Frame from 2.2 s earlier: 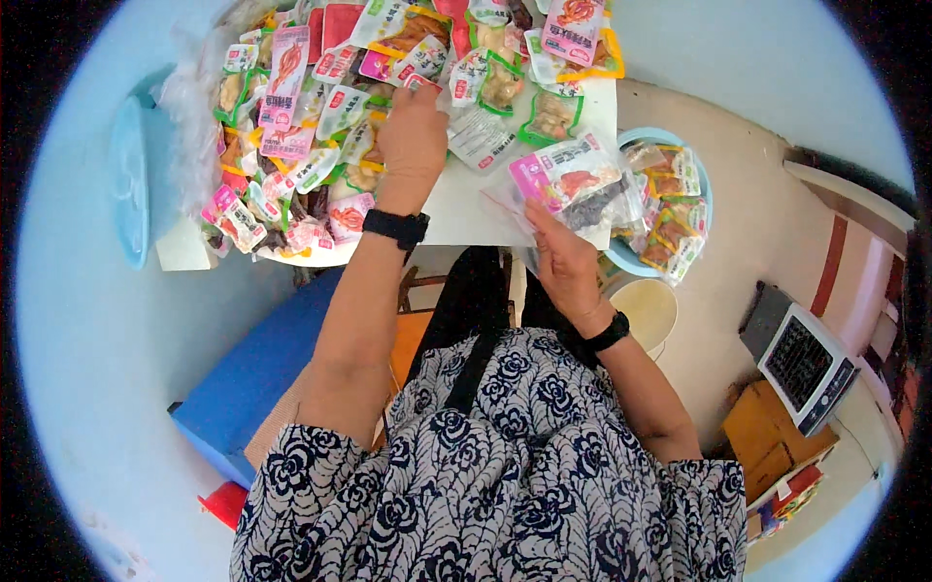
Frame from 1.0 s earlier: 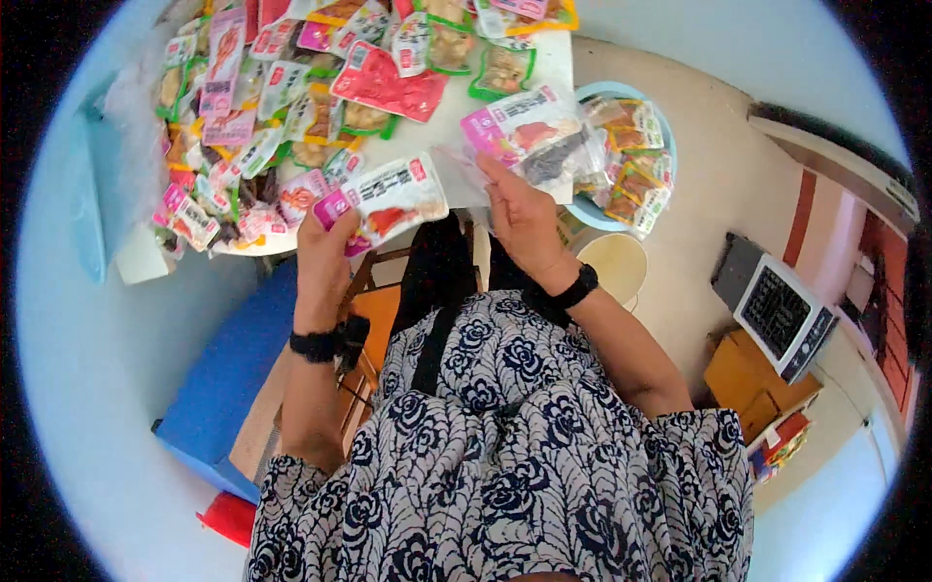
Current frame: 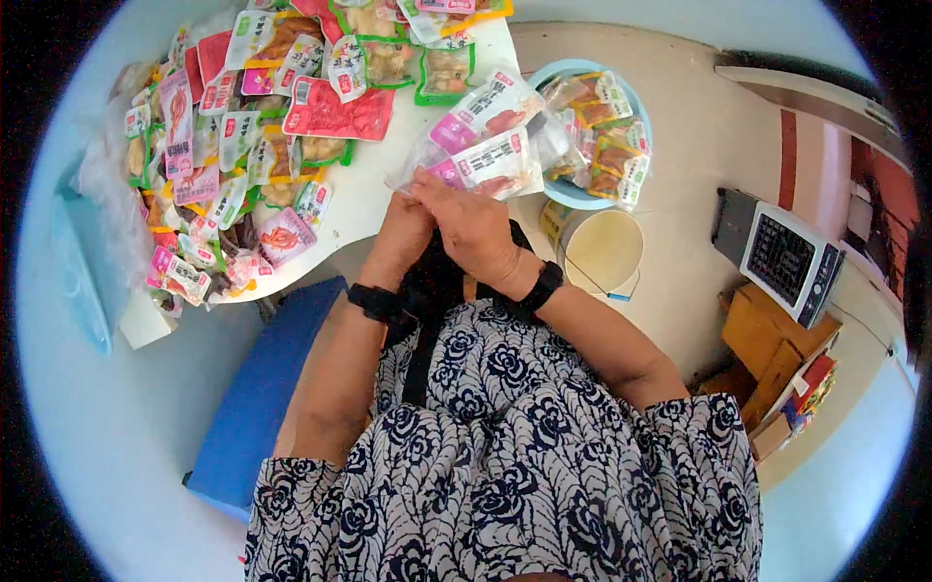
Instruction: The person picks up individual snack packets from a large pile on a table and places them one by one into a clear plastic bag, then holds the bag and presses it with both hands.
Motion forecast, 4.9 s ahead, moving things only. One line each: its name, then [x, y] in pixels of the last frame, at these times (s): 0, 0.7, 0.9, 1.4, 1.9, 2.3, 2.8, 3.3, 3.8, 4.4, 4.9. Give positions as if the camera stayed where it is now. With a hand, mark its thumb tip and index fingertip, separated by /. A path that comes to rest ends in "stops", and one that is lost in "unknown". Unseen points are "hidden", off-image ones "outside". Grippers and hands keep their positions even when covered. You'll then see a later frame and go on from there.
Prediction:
clear zip bag of snacks: [478, 141] [477, 140] [476, 143] [476, 142] [482, 142] [488, 154] [495, 162] [553, 239] [575, 348] [558, 353] [536, 345]
pink and white snack packet: [484, 166] [492, 167] [488, 162] [499, 157] [502, 158] [511, 161] [512, 161] hidden hidden hidden hidden
left hand: [443, 191]/[450, 182] [458, 192]/[457, 178] [444, 188]/[444, 176] [446, 180]/[447, 173] [441, 200]/[446, 192] [387, 219]/[394, 185] [404, 193]/[457, 187] [490, 208]/[528, 196] [484, 332]/[528, 294] [432, 346]/[498, 304] [457, 321]/[504, 286]
right hand: [441, 210]/[418, 185] [447, 223]/[419, 198] [451, 218]/[423, 193] [444, 221]/[417, 197] [438, 230]/[419, 199] [447, 245]/[424, 221] [478, 265]/[460, 248] [617, 246]/[623, 231] [613, 372]/[684, 316] [696, 332]/[678, 312] [639, 338]/[618, 310]

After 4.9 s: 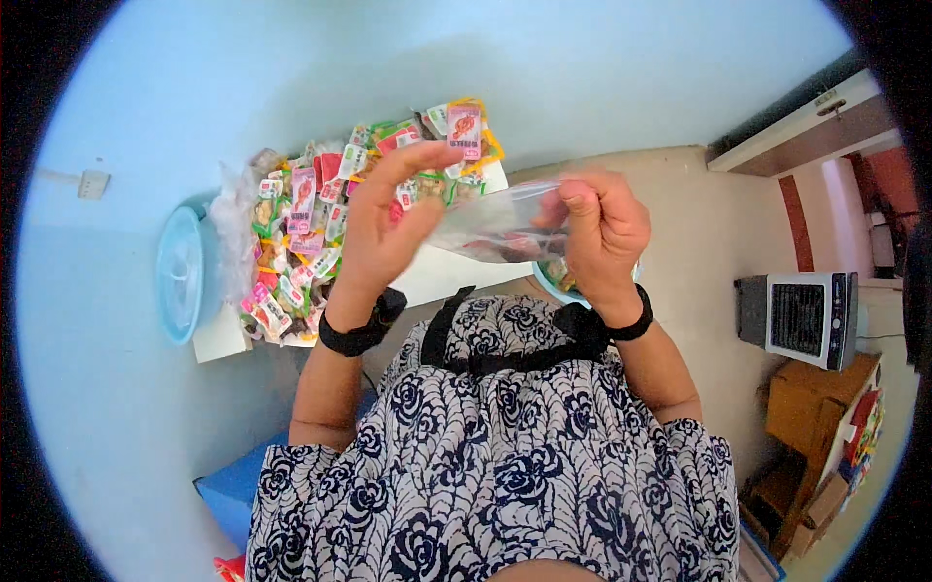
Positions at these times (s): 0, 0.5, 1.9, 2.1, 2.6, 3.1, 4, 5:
clear zip bag of snacks: [502, 223] [505, 220] [509, 253] [506, 253] [633, 277] [611, 264] [603, 278] [588, 249]
left hand: [439, 195]/[450, 154] [457, 234]/[447, 223] [463, 257]/[459, 269] [445, 237]/[453, 255] [453, 293]/[440, 286] [429, 326]/[422, 313] [444, 331]/[441, 324] [433, 373]/[440, 331]
right hand: [571, 186]/[557, 188] [553, 193]/[548, 197] [496, 302]/[490, 281] [505, 288]/[502, 277] [650, 296]/[646, 300] [624, 278]/[623, 283] [618, 316]/[631, 294] [527, 302]/[554, 259]

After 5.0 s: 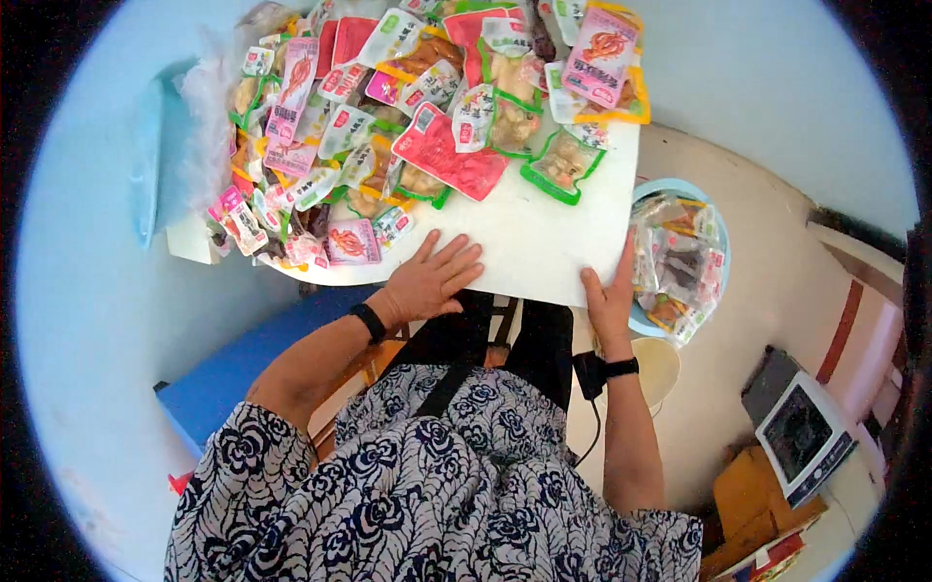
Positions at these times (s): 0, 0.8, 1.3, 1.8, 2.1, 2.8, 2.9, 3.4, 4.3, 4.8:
left hand: [459, 310]/[478, 267] [472, 343]/[493, 270] [502, 253]/[515, 195] [335, 141]/[334, 125] [207, 172]/[186, 175] [162, 147]/[153, 153] [157, 144]/[147, 152] [210, 137]/[210, 137] [234, 173]/[210, 132] [207, 160]/[202, 146]
right hand: [586, 273]/[634, 233] [637, 260]/[661, 223] [640, 183]/[655, 162] [657, 172]/[676, 152] [653, 179]/[671, 157] [642, 178]/[662, 152] [641, 179]/[658, 152] unknown

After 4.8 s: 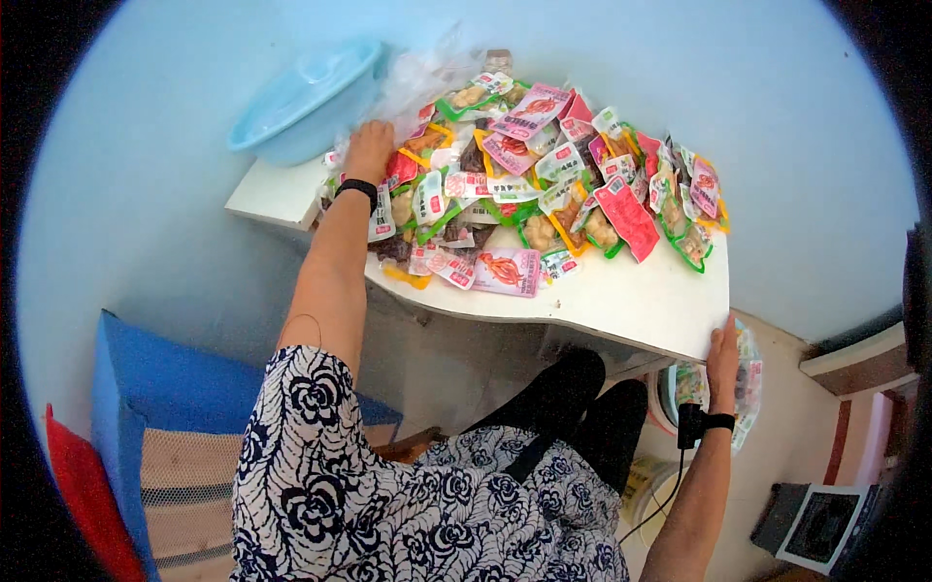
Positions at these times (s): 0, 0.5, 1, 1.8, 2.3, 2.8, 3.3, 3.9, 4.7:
crumpled clear zip bag: [400, 105] [386, 112] [396, 100] [514, 91] [624, 334] [660, 430] [667, 434] [675, 425] [652, 439]
left hand: [381, 143]/[385, 129] [365, 108]/[367, 94] [359, 58]/[357, 42] [441, 87]/[442, 93] [581, 251]/[579, 243] [380, 148]/[387, 134] [355, 143]/[365, 146] [322, 119]/[321, 105] [656, 403]/[662, 404]
right hand: [718, 330]/[732, 315] [712, 326]/[727, 311] [711, 322]/[725, 308] [704, 319]/[726, 302] [693, 336]/[688, 336] [734, 449]/[729, 454] [720, 465]/[722, 453] [697, 455]/[717, 430] [674, 440]/[686, 427]

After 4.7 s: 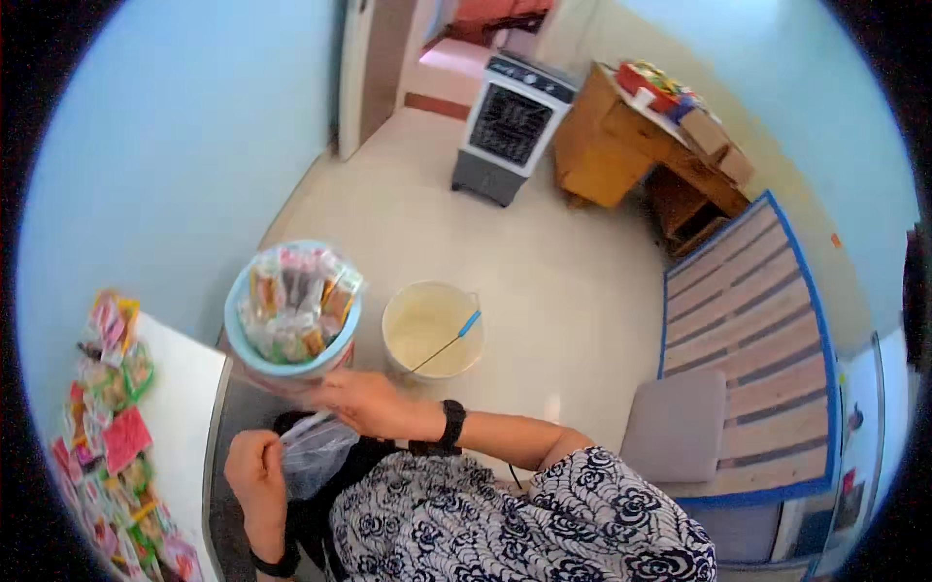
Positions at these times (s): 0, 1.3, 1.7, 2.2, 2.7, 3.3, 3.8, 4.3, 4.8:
crumpled clear zip bag: [317, 448] [287, 374] [267, 401] [278, 428] [307, 394] [332, 411] [313, 391] [313, 396] [317, 400]
left hand: [273, 446]/[270, 443] [217, 376]/[233, 348] [197, 411]/[204, 391] [239, 429]/[249, 421] [284, 445]/[279, 430] [295, 426]/[294, 426] [291, 403]/[292, 404] [300, 401]/[289, 397] [284, 416]/[271, 406]
right hand: [334, 408]/[314, 399] [372, 366]/[360, 386] [368, 401]/[358, 405] [292, 379]/[283, 357] [322, 303]/[315, 316] [346, 367]/[342, 344] [323, 415]/[326, 412] [321, 402]/[319, 402] [315, 377]/[320, 375]

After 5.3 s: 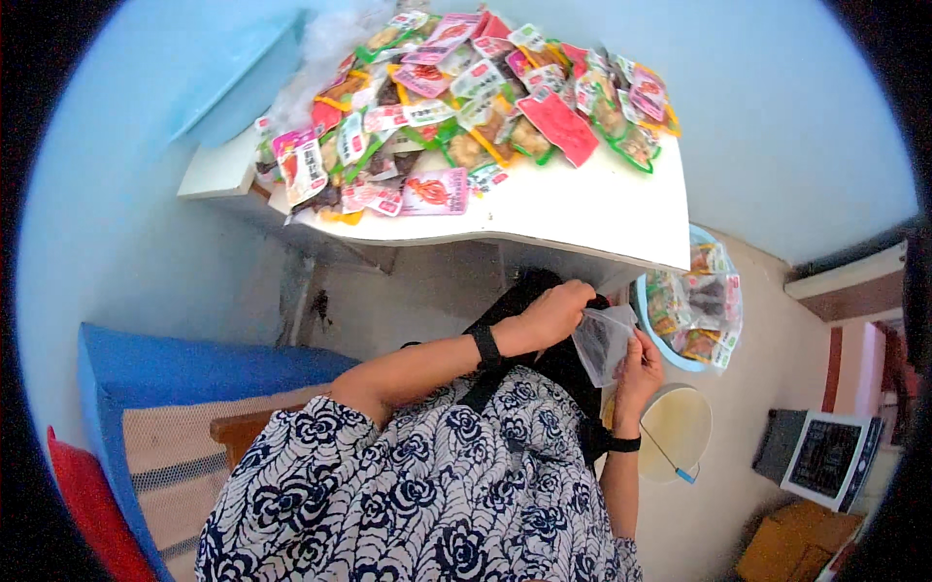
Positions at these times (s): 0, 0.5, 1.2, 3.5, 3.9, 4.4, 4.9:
crumpled clear zip bag: [603, 340] [605, 344] [702, 333] [602, 219] [607, 208] [596, 218] [600, 217]
yellow-edged snack packet: [488, 124] [488, 124] hidden [601, 204] [623, 201] stops
left hand: [580, 310]/[590, 298] [578, 334]/[591, 301] [520, 131]/[517, 123] [572, 219]/[581, 201] [584, 208]/[598, 211] [598, 210]/[613, 202] [610, 229]/[608, 214]
right hand: [633, 339]/[631, 333] [635, 336]/[637, 329] [742, 335]/[738, 329] [571, 210]/[574, 199] [569, 216]/[574, 205] [635, 249]/[658, 246] [633, 250]/[659, 244]

